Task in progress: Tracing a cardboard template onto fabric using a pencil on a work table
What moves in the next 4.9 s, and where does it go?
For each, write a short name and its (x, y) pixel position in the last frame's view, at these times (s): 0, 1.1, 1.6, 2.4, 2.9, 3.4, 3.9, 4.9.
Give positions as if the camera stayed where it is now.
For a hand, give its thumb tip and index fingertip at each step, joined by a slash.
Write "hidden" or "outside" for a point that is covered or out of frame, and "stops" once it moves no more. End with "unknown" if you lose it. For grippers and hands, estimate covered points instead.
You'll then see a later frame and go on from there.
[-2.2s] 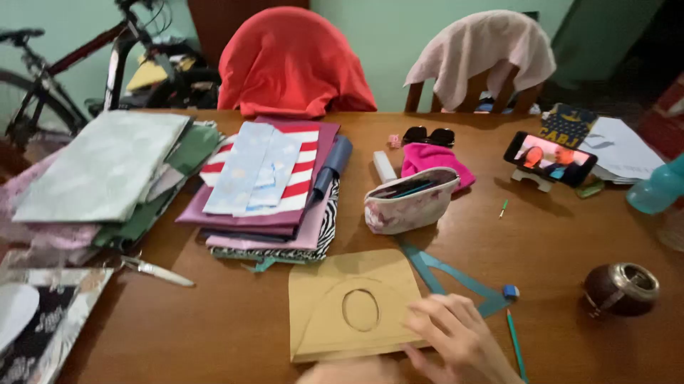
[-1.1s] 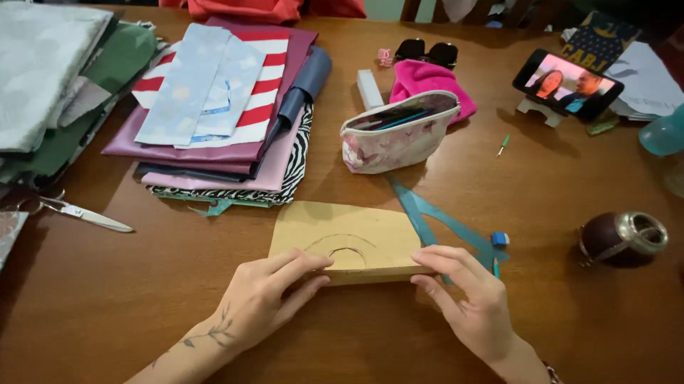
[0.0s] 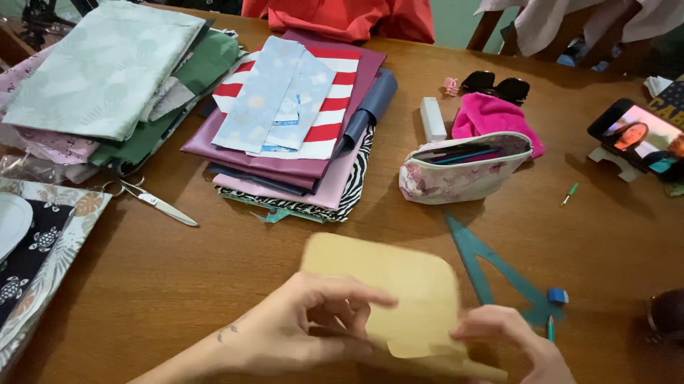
cardboard template with oval hole: (385, 299) (307, 342) (185, 333) (193, 314) stops
light pink fabric sheet: (326, 192) (326, 192) (326, 192) (322, 188) (428, 137) (407, 277) (413, 321) (430, 330)
teal set square: (494, 272) (507, 268) (562, 248) (571, 257) stops
small blue eraser: (557, 297) (566, 295) (602, 263) stops
left hand: (371, 352)/(393, 302) outside/(398, 353) (249, 365)/(254, 301) (314, 171)/(335, 143) (310, 196)/(322, 175) (317, 198)/(345, 172) (332, 210)/(353, 192) (439, 185)/(429, 114)
right hand: outside/(465, 323) (470, 333)/(483, 280) (481, 281)/(493, 234) (339, 154)/(335, 160) (485, 88)/(484, 99) (487, 315)/(464, 297) (502, 355)/(517, 344) outside

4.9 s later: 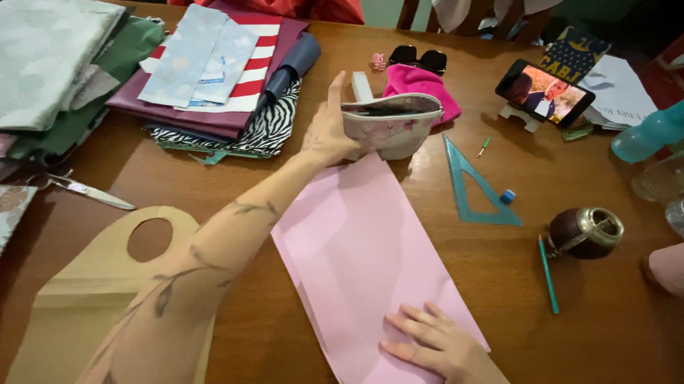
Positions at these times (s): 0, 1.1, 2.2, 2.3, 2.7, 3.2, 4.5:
cardboard template with oval hole: (96, 304) (96, 304) (96, 304) (96, 304) (96, 304) (96, 304) outside
light pink fabric sheet: (369, 272) (434, 215) (367, 284) (372, 257) (371, 280) (376, 275) (270, 255)
floral zippered pencil pouch: (390, 126) (386, 72) stops
left hand: (365, 145)/(348, 80) (334, 87)/(330, 75) (350, 266)/(368, 263) (374, 305)/(389, 300) (306, 232)/(303, 202) (297, 201)/(309, 190) outside
right hand: (416, 367)/(386, 343) (497, 308)/(478, 272) (432, 239)/(400, 213) (397, 223)/(376, 221) (457, 260)/(450, 247) (480, 244)/(469, 230) (356, 293)/(350, 278)

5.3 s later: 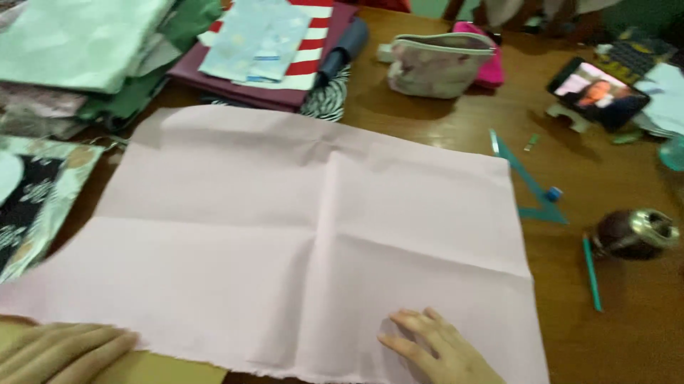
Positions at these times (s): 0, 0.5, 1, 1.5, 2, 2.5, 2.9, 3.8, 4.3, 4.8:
cardboard template with oval hole: (139, 368) (122, 328) (224, 270) (354, 195) (415, 265) (510, 314) (460, 254) (483, 219) (576, 81) (556, 309)
light pink fabric sheet: (310, 245) (310, 245) (310, 245) (310, 245) (310, 245) (310, 245) (308, 250) (298, 241) (278, 76) (284, 255)
left hand: (100, 376)/(136, 336) (90, 340)/(113, 278) unknown
right hand: (408, 361)/(385, 338) (423, 378)/(408, 325) outside/(419, 324) (512, 261)/(452, 256) (485, 255)/(485, 215) (496, 252)/(493, 247) (519, 244)/(512, 232) (531, 206)/(529, 197) outside/(654, 100) (641, 209)/(634, 205)

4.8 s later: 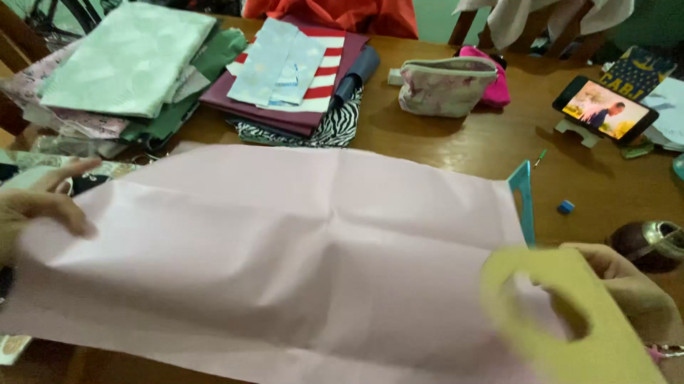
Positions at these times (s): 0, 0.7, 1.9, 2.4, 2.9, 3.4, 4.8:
cardboard template with oval hole: (572, 325) (481, 330) (469, 335) (464, 337) (466, 337) (462, 331) (461, 327)
light pink fabric sheet: (299, 267) (327, 260) stops
left hand: (83, 239)/(101, 167) (351, 333)/(368, 266) outside/(481, 306) outside/(484, 310) outside/(484, 311) outside/(479, 311) (430, 224)/(414, 196)
right hand: (653, 223)/(647, 219) (495, 283)/(493, 229) (524, 269)/(515, 237) (526, 275)/(516, 236) (524, 262)/(514, 239) (479, 286)/(476, 251) (477, 262)/(462, 253)

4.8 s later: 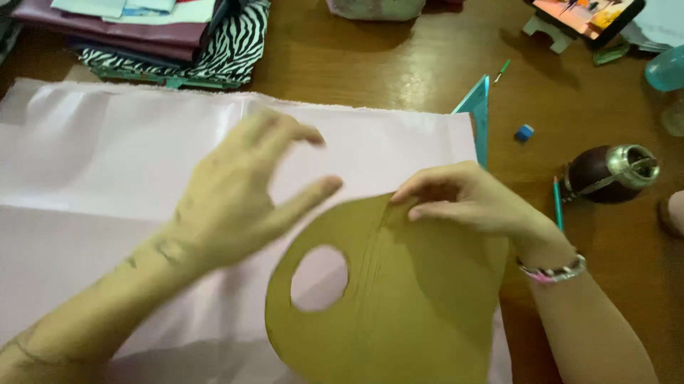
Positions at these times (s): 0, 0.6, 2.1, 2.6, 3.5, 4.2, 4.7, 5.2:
cardboard template with oval hole: (390, 293) (403, 243) (404, 246) (407, 248) (408, 248) (460, 155) (400, 161) (398, 159)
left hand: (337, 183)/(319, 143) (341, 199)/(332, 149) (330, 210)/(334, 206) (332, 210)/(335, 206) (396, 220)/(403, 188) (412, 201)/(435, 185) (354, 218)/(377, 208) (363, 206)/(380, 194)
right hand: (410, 216)/(394, 205) (466, 214)/(470, 200) (471, 217)/(472, 206) (477, 216)/(475, 203) (478, 213)/(475, 200) (575, 225)/(573, 224) (470, 212)/(467, 199) (469, 212)/(463, 198)

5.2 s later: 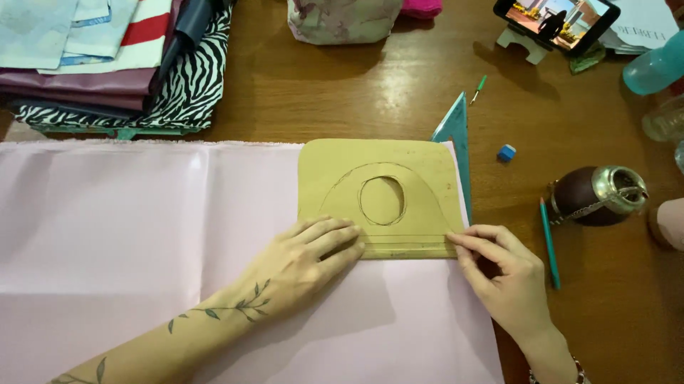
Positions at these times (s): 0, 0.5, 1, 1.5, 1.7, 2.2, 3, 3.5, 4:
cardboard template with oval hole: (379, 199) (380, 201) (388, 198) (487, 175) (396, 227) (370, 362) (380, 359) (379, 355) (371, 334)
left hand: (345, 258)/(363, 243) (346, 261)/(364, 245) (352, 253)/(365, 220) (341, 224)/(359, 162) (282, 251)/(314, 219) (244, 368)/(248, 322) (256, 375)/(276, 343) (258, 367)/(277, 334) (271, 350)/(284, 326)
right hand: (459, 249)/(451, 235) (460, 248)/(452, 235) (475, 246)/(472, 241) (660, 300)/(641, 208) (481, 303)/(446, 239) (456, 356)/(479, 296) (467, 340)/(480, 306) (469, 333)/(472, 298) (461, 324)/(466, 287)

